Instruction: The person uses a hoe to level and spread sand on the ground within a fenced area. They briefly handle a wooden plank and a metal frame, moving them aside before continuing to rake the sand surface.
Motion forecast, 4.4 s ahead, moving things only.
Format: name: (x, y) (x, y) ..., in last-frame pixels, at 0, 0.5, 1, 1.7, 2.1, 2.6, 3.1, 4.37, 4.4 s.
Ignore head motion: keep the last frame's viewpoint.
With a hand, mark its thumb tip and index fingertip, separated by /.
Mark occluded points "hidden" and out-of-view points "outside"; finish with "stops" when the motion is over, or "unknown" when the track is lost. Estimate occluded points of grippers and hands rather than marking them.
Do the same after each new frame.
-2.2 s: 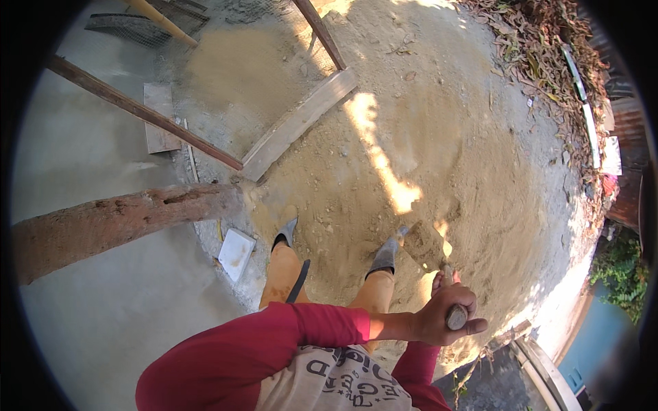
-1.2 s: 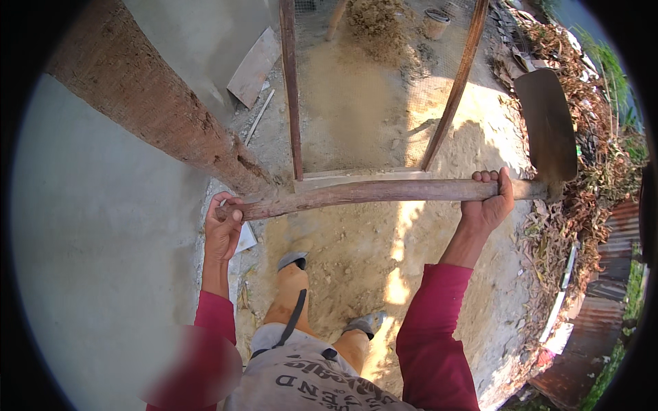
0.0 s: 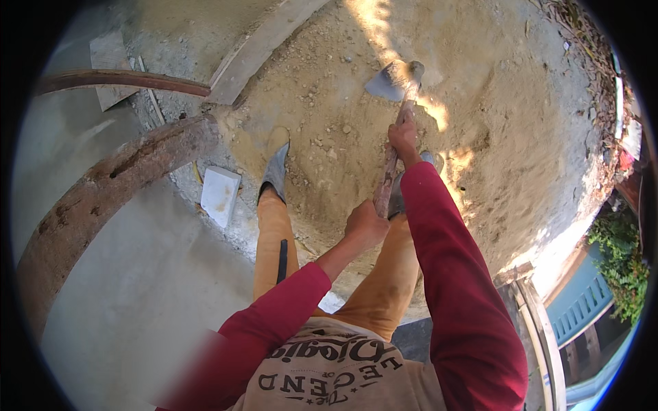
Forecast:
wooden-handled hoe: (393, 154) (384, 189) (485, 272) hidden hidden (331, 231) (361, 150) (482, 270) (477, 226)
left hand: (381, 223)/(371, 216) (389, 270)/(378, 270) (509, 355)/(506, 345) unknown
right hand: (393, 125)/(406, 111) (373, 180)/(381, 169) (474, 235)/(468, 236) unknown

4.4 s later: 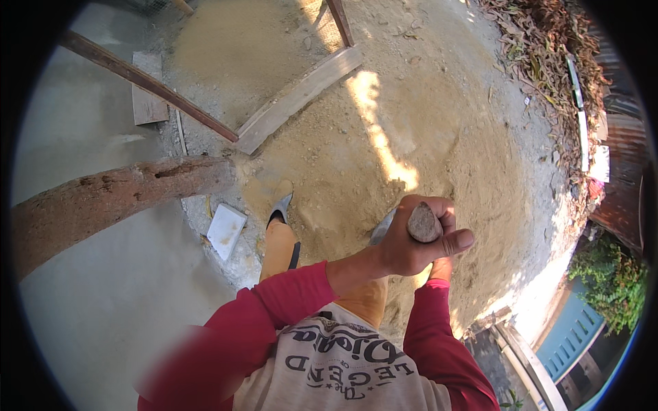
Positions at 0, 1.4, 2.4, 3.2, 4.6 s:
wooden-handled hoe: (424, 223) (347, 263) (310, 247) (409, 265) (359, 272)
left hand: (466, 241)/(435, 239) (272, 341)/(269, 330) (309, 300)/(300, 295) (435, 318)/(415, 307) (244, 281)/(228, 285)
right hand: (443, 232)/(436, 230) (386, 212)/(391, 212) (309, 241)/(313, 240) (409, 244)/(407, 243) (428, 244)/(430, 245)

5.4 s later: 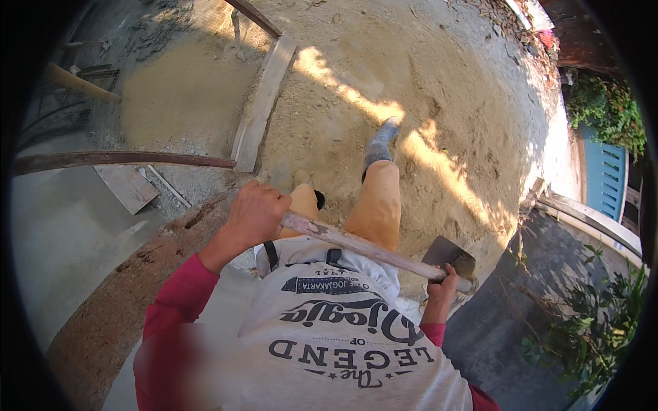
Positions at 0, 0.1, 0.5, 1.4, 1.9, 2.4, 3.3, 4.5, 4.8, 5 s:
wooden-handled hoe: (380, 254) (376, 257) (376, 235) (436, 129) (421, 203) (468, 205) (87, 154) (341, 248) (384, 224) (393, 238)
left hand: (278, 214)/(277, 210) (283, 209)/(285, 207) (291, 195)/(294, 192) (404, 196)/(400, 189) (429, 234)/(424, 232) (506, 220)/(497, 209) (74, 323)/(74, 305) (411, 227)/(402, 227) (422, 234)/(417, 228) (426, 251)/(422, 242)
right hand: (448, 265)/(447, 265) (439, 273)/(438, 273) (415, 244)/(413, 245) (427, 130)/(432, 127) (409, 197)/(408, 200) (455, 211)/(448, 210) (162, 26)/(164, 27) (311, 261)/(311, 257) (348, 220)/(349, 217) (368, 227)/(369, 225)

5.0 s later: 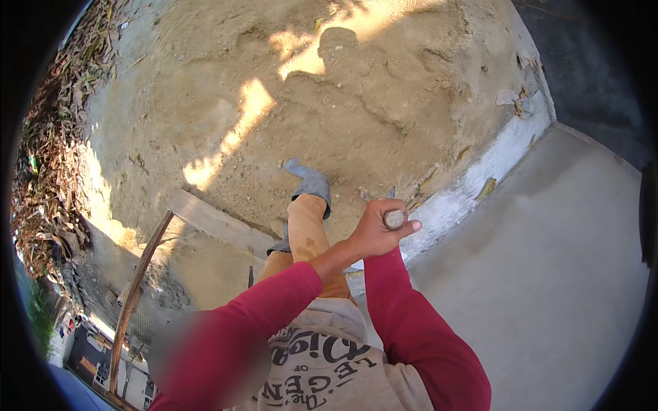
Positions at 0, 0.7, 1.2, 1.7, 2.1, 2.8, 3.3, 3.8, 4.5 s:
wooden-handled hoe: (394, 218) (329, 277) (224, 405) (207, 367) (360, 254) (361, 182) (255, 223) (228, 400) (216, 304)
left hand: (421, 230)/(403, 230) (236, 410)/(245, 403) outside outside (288, 281)/(291, 294) (394, 219)/(379, 219) (157, 338)/(174, 346) outside (186, 387)/(197, 386)
right hand: (376, 209)/(374, 209) (387, 170)/(384, 174) (179, 341)/(179, 337) (164, 268)/(168, 267) (399, 228)/(395, 226) (368, 175)/(363, 168) (331, 132)/(326, 133) (185, 341)/(186, 338) (256, 184)/(259, 187)

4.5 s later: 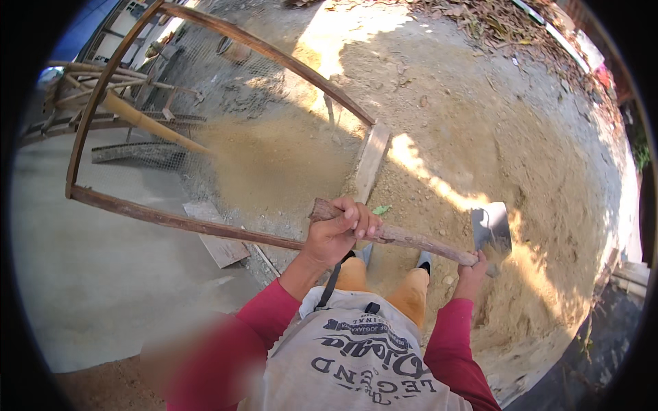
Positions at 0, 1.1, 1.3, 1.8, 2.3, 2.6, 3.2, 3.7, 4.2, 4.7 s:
wooden-handled hoe: (416, 241) (495, 353) (493, 362) (439, 284) (191, 248) (251, 218) (454, 334) (471, 323) (482, 342) (427, 281)
left hand: (347, 214)/(348, 232) (510, 384)/(511, 379) (525, 397)/(522, 389) (444, 282)/(432, 293) (156, 366)/(167, 361) (194, 320)/(200, 315) (497, 322)/(486, 327) (501, 336)/(498, 332) (515, 366)/(509, 359) (370, 283)/(376, 296)
right hand: (478, 252)/(476, 255) (474, 361)/(477, 356) (470, 364)/(470, 360) (461, 278)/(460, 279) (242, 151)/(247, 149) (325, 123)/(329, 123) (427, 346)/(425, 343) (442, 318)/(437, 316) (468, 343)/(465, 340) (463, 268)/(463, 271)

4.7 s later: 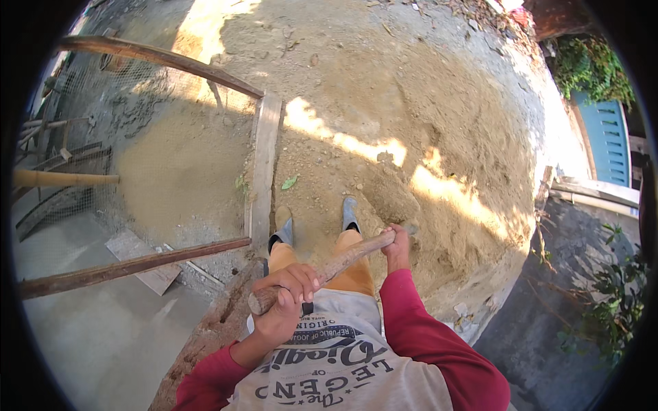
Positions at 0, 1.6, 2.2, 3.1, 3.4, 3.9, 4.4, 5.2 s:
wooden-handled hoe: (355, 253) (350, 329) (389, 306) (212, 249) (79, 303) (270, 229) (370, 294) (410, 281)
left hand: (284, 302)/(299, 306) (402, 309)/(395, 310) (421, 329)/(417, 320) (122, 358)/(141, 354) outside (168, 306)/(178, 305) (420, 274)/(409, 279) (437, 300)/(432, 296)
right hand: (391, 223)/(391, 226) (330, 339)/(330, 335) (371, 297)/(371, 298) (286, 161)/(289, 163) (82, 130)/(86, 132) (366, 157)/(369, 160) (346, 306)/(347, 304) (390, 275)/(395, 272)

